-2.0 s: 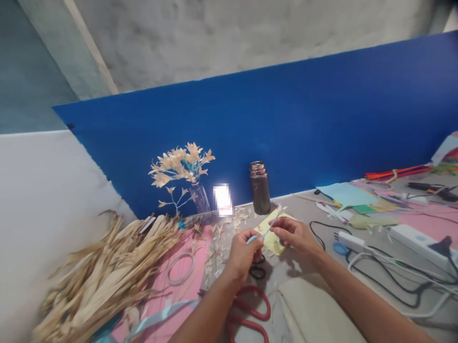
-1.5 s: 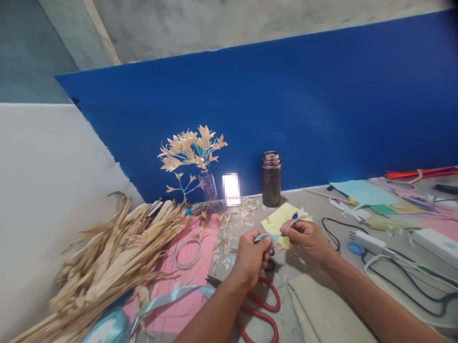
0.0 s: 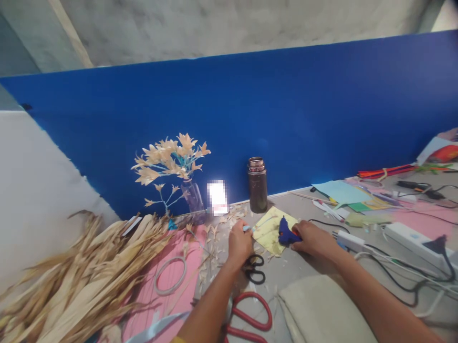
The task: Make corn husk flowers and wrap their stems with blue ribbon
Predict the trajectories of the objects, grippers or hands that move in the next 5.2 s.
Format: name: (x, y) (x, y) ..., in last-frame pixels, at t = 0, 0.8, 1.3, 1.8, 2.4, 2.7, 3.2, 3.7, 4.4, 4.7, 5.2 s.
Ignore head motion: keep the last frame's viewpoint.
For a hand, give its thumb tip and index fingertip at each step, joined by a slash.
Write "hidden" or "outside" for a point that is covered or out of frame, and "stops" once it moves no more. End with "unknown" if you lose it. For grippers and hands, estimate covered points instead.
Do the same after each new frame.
corn husk flower on a thin stem: (259, 221) (261, 207) stops
dark blue hot glue gun: (287, 233) (316, 209) (282, 223) (282, 224) (280, 224) (280, 224) (279, 225) (279, 225) (279, 224) (283, 221) (289, 222)
light blue satin ribbon: (161, 326) (233, 297) (152, 334) (154, 330) (153, 331) (152, 333) (152, 333) (152, 333) (153, 331) (154, 331) (157, 328)
right hand: (295, 244)/(296, 238) (316, 198)/(304, 209) (282, 225)/(282, 239) (279, 227)/(281, 240) (279, 228)/(283, 242) (278, 229)/(286, 244) (278, 228)/(286, 242) (278, 229)/(290, 244) (279, 228)/(290, 244) (281, 225)/(293, 242) (289, 229)/(291, 231)

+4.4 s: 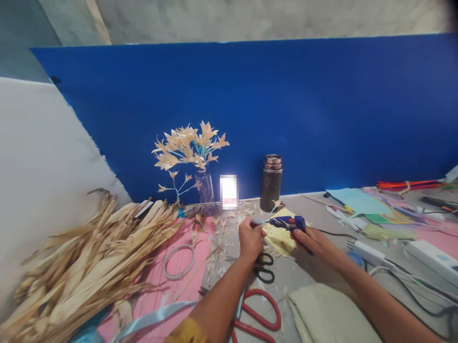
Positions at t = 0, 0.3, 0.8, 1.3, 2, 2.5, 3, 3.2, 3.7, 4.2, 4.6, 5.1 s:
corn husk flower on a thin stem: (273, 210) (273, 208) (272, 207) (274, 205) (308, 216) (313, 214) (306, 211) (308, 213) (316, 212) (313, 212) (301, 210) (310, 212)
dark blue hot glue gun: (294, 225) (299, 222) (303, 225) (306, 249) (312, 251) stops
light blue satin ribbon: (161, 313) (162, 313) (166, 311) (179, 305) (168, 316) (189, 309) (281, 232) (283, 233) stops
left hand: (262, 227)/(261, 227) (262, 227)/(261, 227) (261, 225)/(259, 226) (265, 222)/(261, 225) (285, 228)/(281, 230) (290, 232)/(286, 240) (297, 234)/(288, 242) (298, 236)/(287, 243) (300, 237)/(293, 247) (299, 237)/(292, 249) (296, 236)/(287, 244) (298, 238)/(290, 244)
right hand: (293, 229)/(303, 247) (296, 226)/(307, 245) (303, 232)/(303, 234) (315, 245)/(308, 237) (304, 217)/(300, 223) (306, 214)/(314, 226) (308, 215)/(300, 214) (304, 218)/(299, 221) (307, 214)/(315, 228) (308, 212)/(308, 224) (304, 218)/(293, 217) (309, 214)/(303, 219)

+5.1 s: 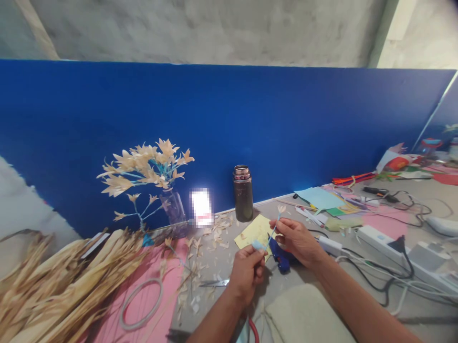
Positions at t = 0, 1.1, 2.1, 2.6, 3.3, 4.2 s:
corn husk flower on a thin stem: (278, 219) (275, 215) (269, 215) (277, 222) (286, 218) (244, 210)
light blue satin ribbon: (258, 245) (258, 245) outside outside outside outside
left hand: (269, 248)/(265, 256) (266, 246)/(260, 257) (267, 251)/(263, 254) (268, 256)/(266, 258) (268, 247)/(265, 255) (241, 236)/(239, 244)
right hand: (277, 222)/(273, 227) (271, 226)/(265, 230) (261, 244)/(265, 251) (270, 228)/(273, 237) (275, 224)/(280, 236) (283, 224)/(288, 235)

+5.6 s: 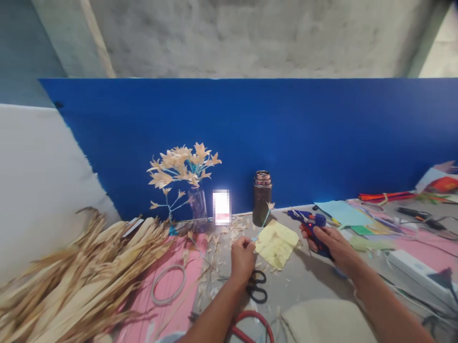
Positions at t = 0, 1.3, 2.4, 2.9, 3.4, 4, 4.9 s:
corn husk flower on a thin stem: (267, 215) (269, 228) (269, 231) (270, 230) (269, 231) (271, 228) (289, 228)
dark blue hot glue gun: (316, 228) (283, 246) (283, 244) (283, 244) (283, 243) (283, 244) (296, 263)
light blue satin ribbon: (172, 338) outside stops
right hand: (310, 226)/(301, 233) (283, 250)/(290, 266) (283, 248)/(294, 267) (283, 248)/(294, 266) (284, 247)/(295, 266) (283, 248)/(294, 266) (302, 263)/(297, 253)

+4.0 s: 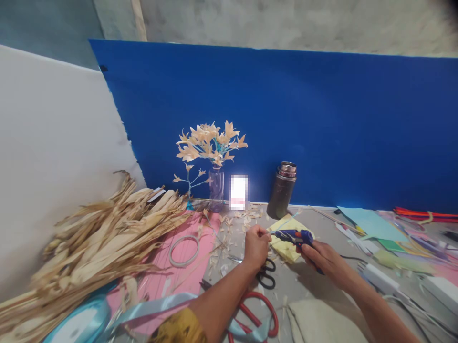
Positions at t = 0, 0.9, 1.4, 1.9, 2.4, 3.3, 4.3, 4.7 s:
corn husk flower on a thin stem: (288, 221) (311, 224) (328, 227) (330, 229) (330, 231) (328, 224) (322, 219) (324, 221)
dark blue hot glue gun: (301, 239) (309, 260) stops
light blue satin ribbon: (160, 305) (161, 305) (162, 305) (164, 304) (165, 304) (167, 302) (170, 300) (174, 299)
right hand: (300, 243)/(308, 262) (318, 262)/(312, 251) (314, 230)/(307, 235) (315, 228)/(324, 247) (315, 226)/(321, 245) (310, 230)/(319, 247) (313, 231)/(305, 231) (310, 231)/(315, 246)

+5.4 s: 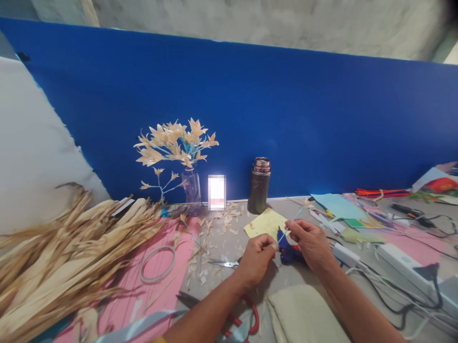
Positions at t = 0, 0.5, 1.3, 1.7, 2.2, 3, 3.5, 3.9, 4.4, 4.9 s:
corn husk flower on a thin stem: (299, 213) (282, 204) (226, 228) (216, 234) (194, 215) hidden hidden hidden (189, 213) (187, 208)
light blue satin ribbon: (143, 325) (142, 327) outside outside outside hidden hidden hidden (111, 329) outside
left hand: (278, 247)/(274, 252) (269, 233)/(262, 238) (209, 271)/(203, 278) (204, 266)/(207, 278) (189, 248)/(191, 259) unknown
right hand: (287, 221)/(287, 229) (291, 218)/(292, 234) (271, 240)/(282, 255) (272, 243)/(276, 255) (276, 253)/(270, 250) (275, 240)/(278, 255) (268, 238)/(277, 255) (257, 255)/(266, 269) (265, 248)/(269, 259) (206, 277)/(205, 280)

